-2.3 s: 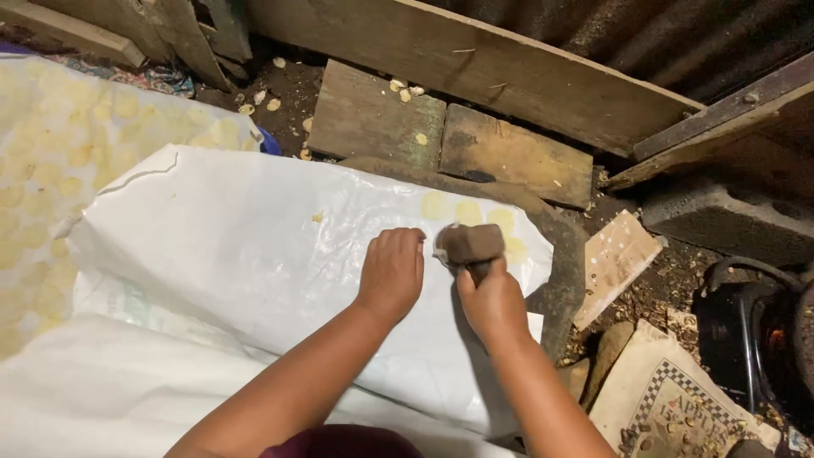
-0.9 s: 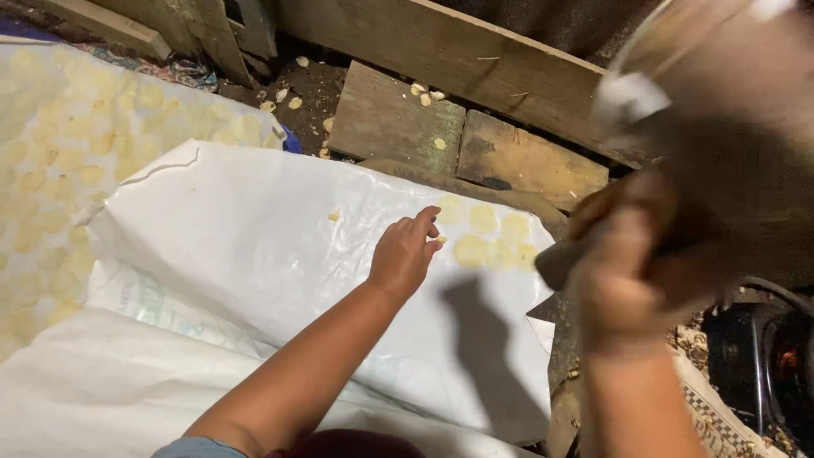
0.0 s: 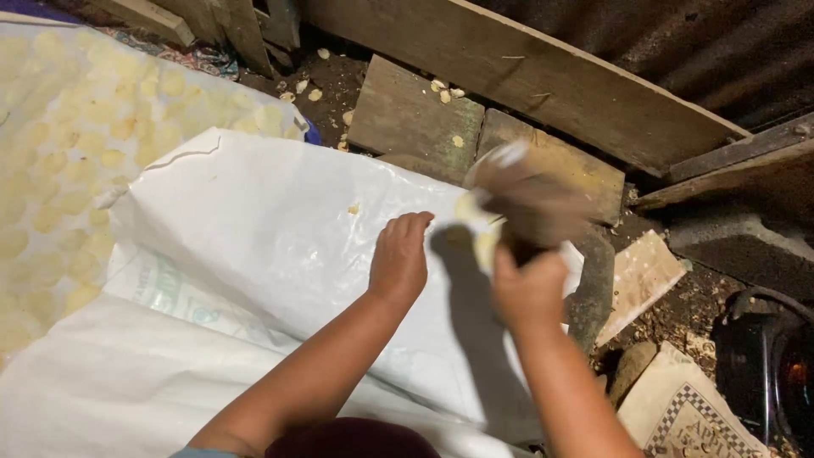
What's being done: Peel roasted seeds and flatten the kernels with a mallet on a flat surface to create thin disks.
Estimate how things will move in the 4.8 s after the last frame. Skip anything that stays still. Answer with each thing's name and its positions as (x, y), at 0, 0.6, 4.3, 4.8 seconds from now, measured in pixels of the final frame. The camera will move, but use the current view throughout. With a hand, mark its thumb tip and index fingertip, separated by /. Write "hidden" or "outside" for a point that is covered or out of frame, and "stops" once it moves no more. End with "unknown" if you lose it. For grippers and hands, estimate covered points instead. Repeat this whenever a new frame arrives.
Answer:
mallet with dark wooden handle: (532, 214) (472, 229) hidden hidden
left hand: (423, 239)/(432, 218) (402, 240)/(415, 229) unknown
right hand: (497, 242)/(508, 249) (466, 256)/(494, 248) outside outside

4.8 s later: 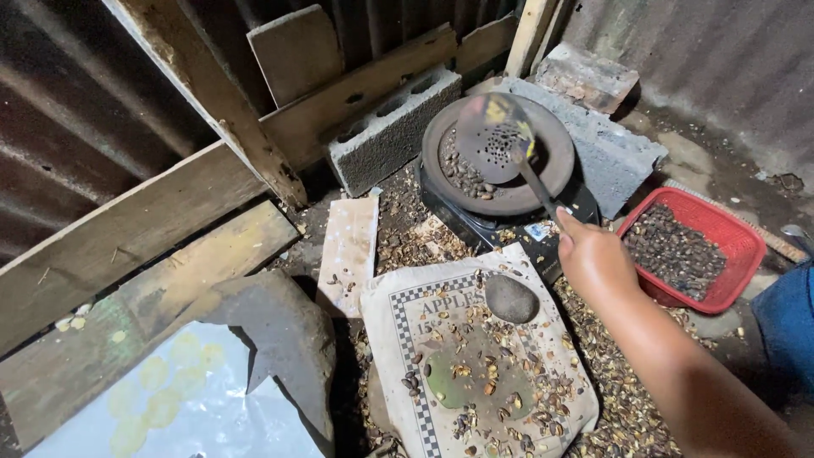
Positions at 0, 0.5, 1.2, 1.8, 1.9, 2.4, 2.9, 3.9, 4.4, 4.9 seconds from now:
perforated metal skimmer with wooden handle: (518, 158) (537, 157) (534, 176) stops
round grey stone: (510, 299) (510, 299) (518, 291) (502, 332) (499, 336) (483, 336) (461, 354) (457, 345) (451, 338) (476, 340)
right hand: (568, 239)/(558, 214) (545, 234)/(541, 219) (511, 317)/(505, 275) (496, 351)/(490, 318) (493, 351)/(484, 324) (481, 350)/(479, 326) (457, 367)/(444, 345) (456, 358)/(438, 329) (442, 355)/(433, 328) (475, 344)/(465, 317)

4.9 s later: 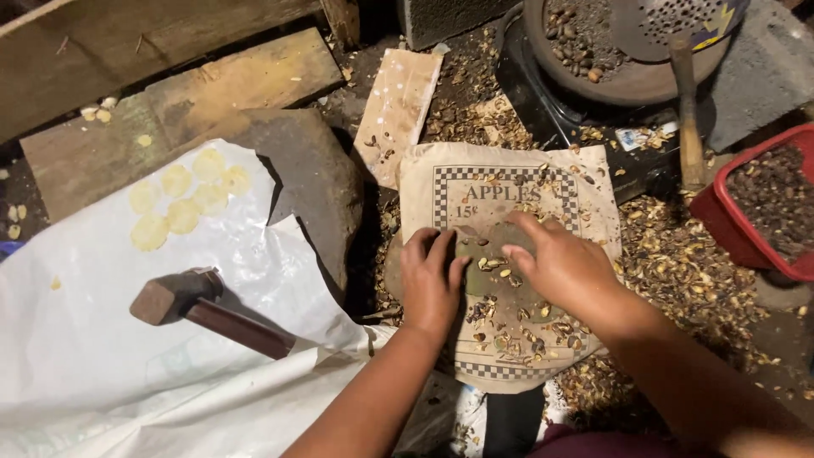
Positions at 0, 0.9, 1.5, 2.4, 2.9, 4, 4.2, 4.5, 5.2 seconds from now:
round grey stone: (513, 242) (495, 244) (481, 244) (469, 238) (537, 212) stops
left hand: (468, 258)/(454, 235) (467, 252)/(457, 242) (454, 247)/(448, 243) (464, 273)/(432, 231) (446, 251)/(444, 248) (470, 267)/(472, 261) (468, 277)/(481, 266) (463, 279)/(477, 266) (449, 263)/(452, 262)
right hand: (515, 244)/(510, 214) (490, 247)/(486, 218) (473, 255)/(468, 227) (461, 247)/(452, 221) (512, 287)/(509, 274) (520, 287)/(515, 283) (520, 282)/(515, 279) (512, 279)/(510, 273) (516, 286)/(509, 283)

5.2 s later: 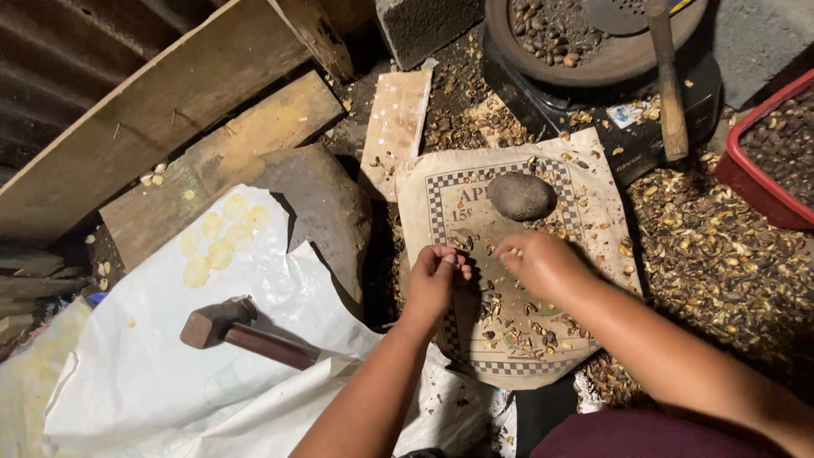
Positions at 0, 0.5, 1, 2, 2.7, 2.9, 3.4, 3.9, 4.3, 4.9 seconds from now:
mallet with dark wooden handle: (237, 332) (237, 332) (237, 332) (237, 332) (237, 332) (208, 306) (113, 259) (136, 257) (18, 247) outside
handful of pale seed kernels: hidden (481, 275) (481, 281) (498, 275) hidden hidden hidden hidden hidden hidden
left hand: (448, 255)/(451, 253) (459, 254)/(485, 249) (459, 251)/(489, 248) (475, 260)/(502, 247) (49, 285)/(60, 274) (141, 305)/(145, 294) (162, 265)/(161, 267) (153, 283)/(150, 273) (157, 281)/(150, 277) (158, 269)/(138, 261)
right hand: (509, 269)/(504, 266) (515, 253)/(500, 248) (505, 273)/(496, 268) (536, 232)/(530, 224) (235, 286)/(249, 275) (227, 322)/(238, 294) (144, 261)/(164, 263) (154, 265)/(179, 246) (71, 252)/(72, 241) outside

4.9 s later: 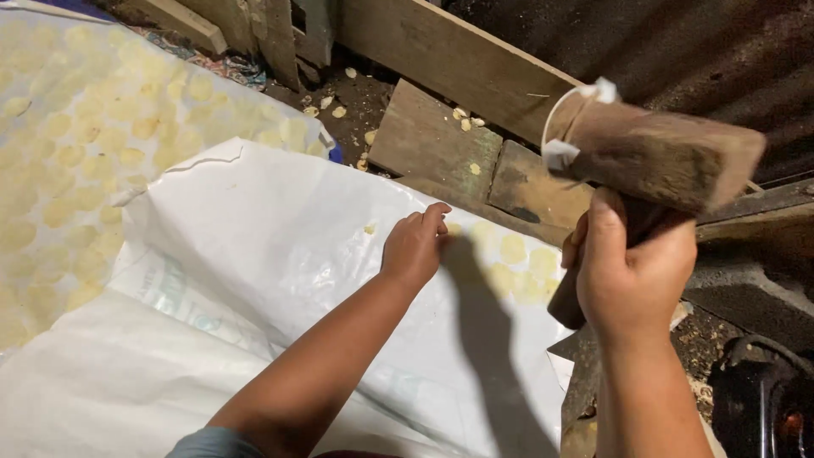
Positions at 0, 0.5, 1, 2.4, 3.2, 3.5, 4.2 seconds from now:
mallet with dark wooden handle: (642, 178) (477, 214) (492, 220) (450, 243) (574, 210) (457, 248) (473, 226)
left hand: (444, 237)/(446, 214) (414, 251)/(418, 243) (408, 248)/(408, 244) (386, 275)/(394, 266) (422, 262)/(425, 232) (407, 266)/(410, 250) (402, 263)/(411, 247)
right hand: (601, 202)/(622, 193) (471, 230)/(496, 230) (477, 244)/(500, 252) (446, 264)/(467, 263) (531, 242)/(534, 238) (450, 270)/(475, 270) (465, 253)/(495, 243)

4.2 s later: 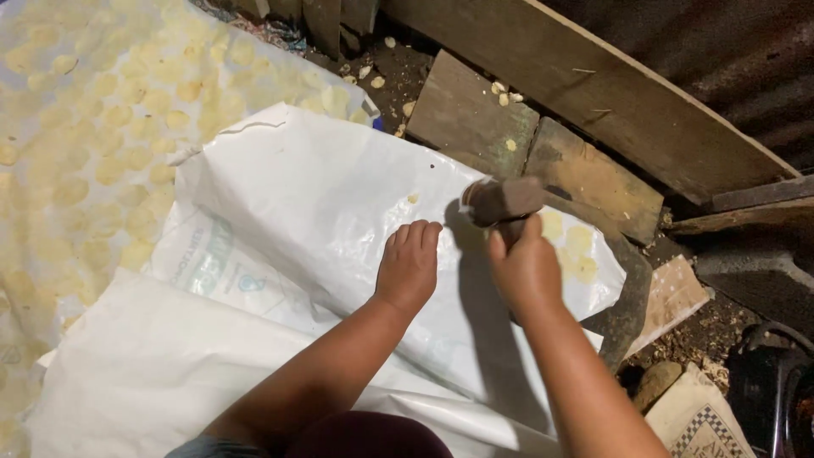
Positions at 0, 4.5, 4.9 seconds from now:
mallet with dark wooden handle: (505, 210) (574, 359) (574, 359)
right hand: (494, 237)/(523, 228) outside outside

